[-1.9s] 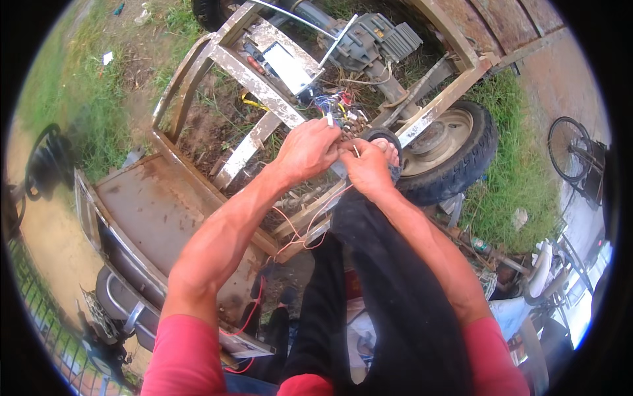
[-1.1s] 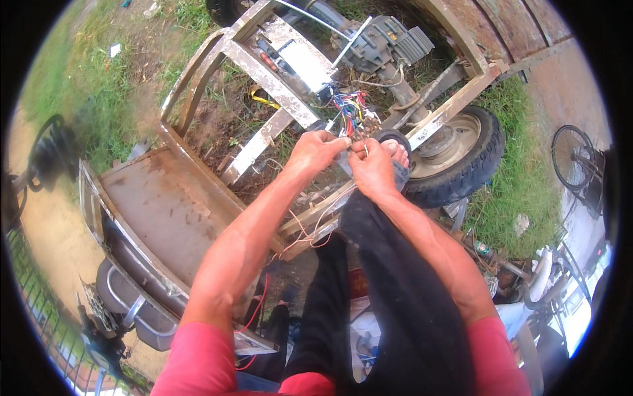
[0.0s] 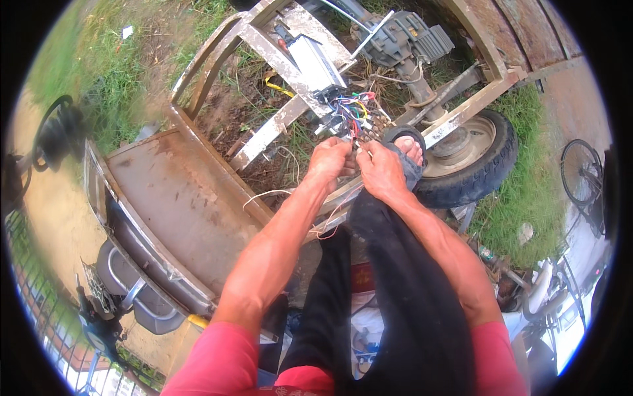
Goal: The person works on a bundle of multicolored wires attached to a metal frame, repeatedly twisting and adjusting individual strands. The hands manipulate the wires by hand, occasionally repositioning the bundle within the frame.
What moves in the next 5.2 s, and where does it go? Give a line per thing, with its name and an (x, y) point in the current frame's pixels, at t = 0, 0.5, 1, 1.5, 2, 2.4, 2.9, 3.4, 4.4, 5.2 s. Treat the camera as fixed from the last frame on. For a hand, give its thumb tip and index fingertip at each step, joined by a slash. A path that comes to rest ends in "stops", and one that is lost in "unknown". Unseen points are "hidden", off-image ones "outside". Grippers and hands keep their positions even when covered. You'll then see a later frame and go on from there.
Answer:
bundle of multicolored wires: (354, 113) (356, 108) (364, 106) stops
left hand: (349, 148)/(348, 148) (358, 145)/(361, 147) (346, 145)/(348, 144) (355, 142)/(354, 139) (356, 141)/(358, 143) (357, 143)/(359, 146) (362, 144)/(361, 145) (361, 148)/(361, 145) (358, 144)/(359, 142) (356, 147)/(354, 145)
right hand: (360, 150)/(363, 151) (368, 146)/(362, 156) (363, 151)/(364, 148) (367, 161)/(359, 146) (369, 141)/(368, 138) (359, 131)/(358, 135) (367, 139)/(365, 147) (363, 159)/(368, 157) (363, 152)/(366, 143) (366, 155)/(364, 147)

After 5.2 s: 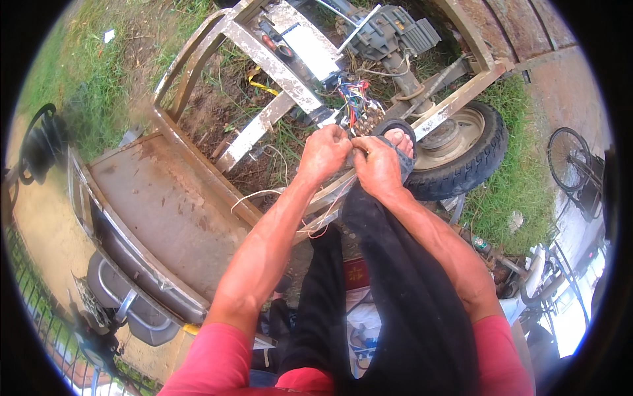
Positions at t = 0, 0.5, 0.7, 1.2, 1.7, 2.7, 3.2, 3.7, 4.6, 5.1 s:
left hand: (345, 143)/(343, 142) (345, 130)/(347, 136) (348, 129)/(349, 136) (348, 131)/(351, 137) (349, 133)/(351, 136) (350, 136)/(351, 139) (352, 134)/(354, 138) (355, 133)/(355, 139) (356, 137)/(355, 142) (358, 139)/(357, 140)

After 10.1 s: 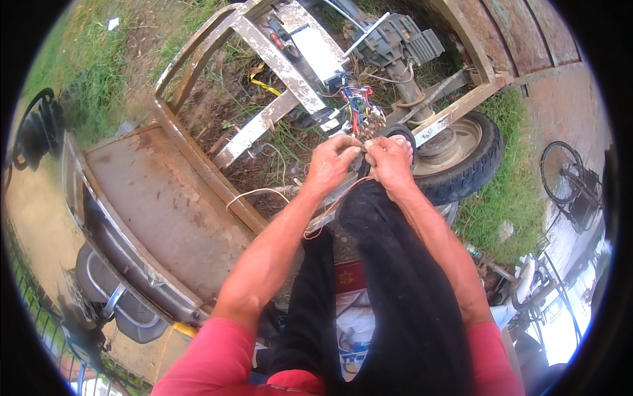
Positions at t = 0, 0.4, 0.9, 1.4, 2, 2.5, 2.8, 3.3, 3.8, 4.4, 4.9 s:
left hand: (358, 150)/(358, 145) (356, 142)/(362, 145) (348, 140)/(351, 140) (358, 136)/(360, 135) (350, 153)/(354, 149) (351, 145)/(355, 144) (354, 141)/(357, 141) (352, 142)/(354, 142) (352, 134)/(359, 138) (355, 138)/(358, 144) (352, 140)/(352, 146)
right hand: (368, 145)/(363, 152) (365, 147)/(366, 148) (364, 151)/(365, 144) (360, 151)/(363, 145) (366, 141)/(365, 153) (368, 147)/(364, 156) (366, 147)/(362, 151) (364, 155)/(362, 150) (363, 151)/(365, 147) (368, 145)/(368, 144) (354, 159)/(357, 153)

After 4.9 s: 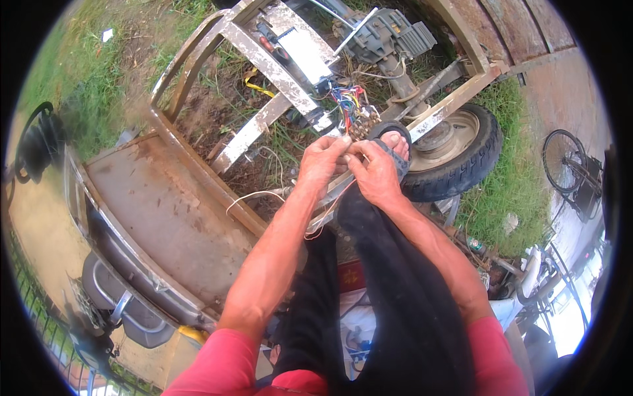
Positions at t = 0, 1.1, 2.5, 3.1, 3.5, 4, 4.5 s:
left hand: (344, 139)/(345, 145) (335, 151)/(336, 156) (344, 136)/(339, 135) (333, 130)/(338, 134) (321, 130)/(327, 134) (335, 137)/(337, 144) (346, 144)/(344, 149)
right hand: (348, 158)/(350, 151) (346, 157)/(349, 150) (359, 144)/(357, 144) (353, 148)/(354, 146) stops

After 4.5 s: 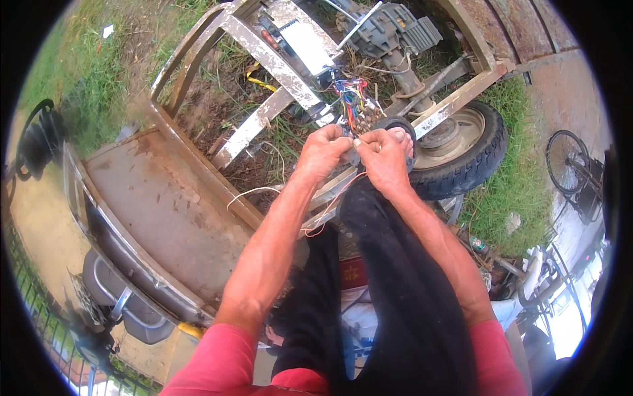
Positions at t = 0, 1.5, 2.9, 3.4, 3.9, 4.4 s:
left hand: (350, 140)/(347, 145) (352, 127)/(355, 115) (353, 140)/(360, 138) (342, 134)/(345, 131) (360, 130)/(356, 136) (337, 145)/(342, 143)

